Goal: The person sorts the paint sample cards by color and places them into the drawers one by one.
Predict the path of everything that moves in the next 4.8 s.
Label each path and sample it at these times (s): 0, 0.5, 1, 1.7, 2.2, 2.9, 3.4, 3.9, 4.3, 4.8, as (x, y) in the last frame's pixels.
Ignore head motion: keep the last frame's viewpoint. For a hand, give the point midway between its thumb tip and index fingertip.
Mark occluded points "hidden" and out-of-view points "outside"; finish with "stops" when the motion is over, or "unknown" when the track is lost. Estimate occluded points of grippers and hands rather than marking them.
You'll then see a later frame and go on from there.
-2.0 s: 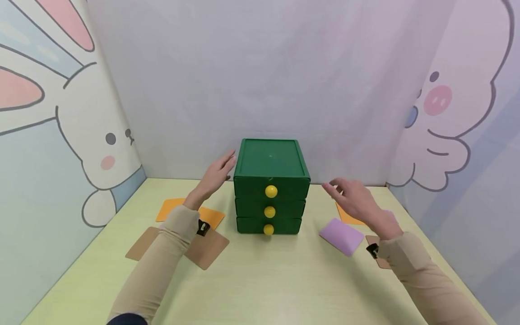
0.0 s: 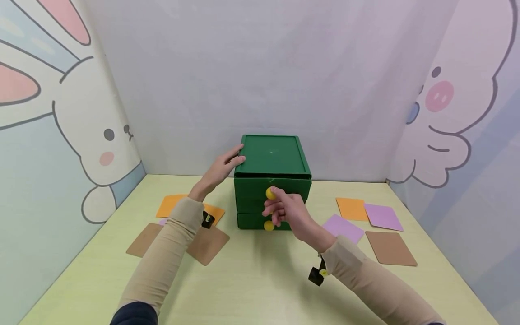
green top drawer with yellow knob: (272, 189) (273, 190) (272, 194) (273, 199) (275, 203) stops
right hand: (267, 199) (269, 205) (269, 213) (270, 225) (271, 232) (283, 242) (342, 220) (344, 238) (343, 240) (342, 242)

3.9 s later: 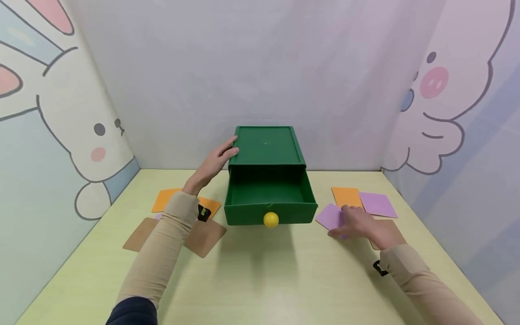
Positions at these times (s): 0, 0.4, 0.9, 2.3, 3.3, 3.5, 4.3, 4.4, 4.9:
purple paint sample card: (337, 221) (337, 222) (336, 222) (323, 172) (283, 179) (281, 185) (274, 195) stops
right hand: (340, 228) (339, 230) (338, 232) (326, 179) (285, 181) (286, 178) (372, 201) stops

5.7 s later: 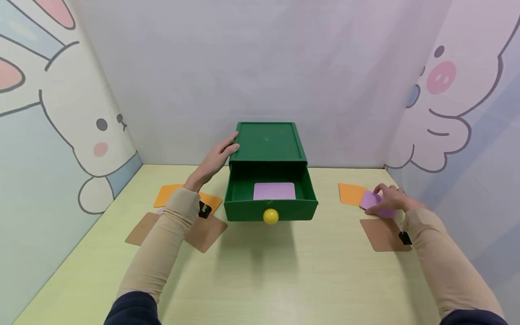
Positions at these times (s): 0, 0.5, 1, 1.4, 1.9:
purple paint sample card: (377, 204) (373, 190) (355, 172) (340, 165) (312, 168)
right hand: (376, 204) (371, 190) (353, 173) (338, 167) (311, 174)

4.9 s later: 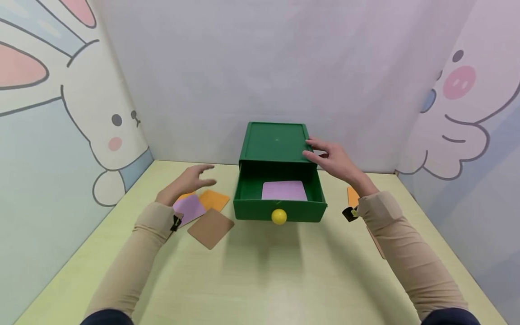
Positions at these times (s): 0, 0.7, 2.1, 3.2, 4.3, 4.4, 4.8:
purple paint sample card: (187, 210) (188, 210) (201, 176) (270, 168) (283, 186) stops
left hand: (213, 173) (189, 210) (199, 176) (265, 174) (278, 186) (282, 201) (287, 247)

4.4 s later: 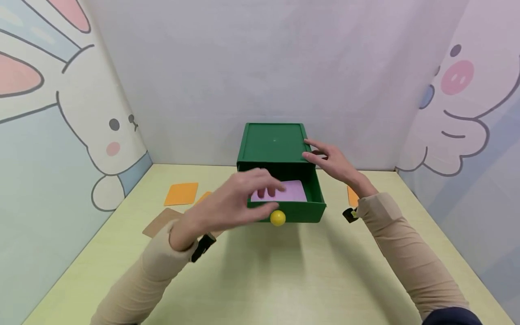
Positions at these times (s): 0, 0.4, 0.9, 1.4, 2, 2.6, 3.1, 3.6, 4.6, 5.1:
green top drawer with yellow knob: (278, 195) (278, 195) (278, 195) (279, 195) (278, 191) (277, 186) (277, 182) (276, 180) (275, 174) (275, 174)
left hand: (280, 202) (285, 249) (289, 231) (289, 227) (287, 218) (287, 205) (286, 197) (284, 189) (278, 198) (280, 199)

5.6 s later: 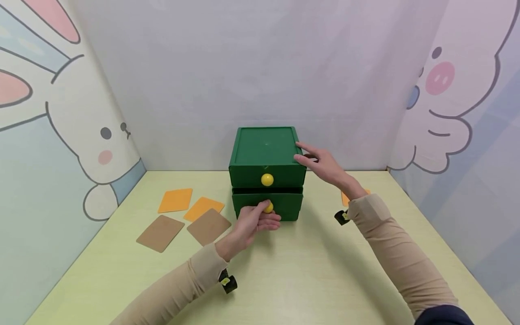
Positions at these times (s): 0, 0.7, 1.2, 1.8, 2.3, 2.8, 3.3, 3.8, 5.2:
green middle drawer with yellow knob: (267, 201) (267, 207) (268, 212) (270, 217) stops
left hand: (273, 208) (274, 222) (275, 231) (278, 245) (278, 254) (286, 275) (220, 190) (210, 229) (211, 223)

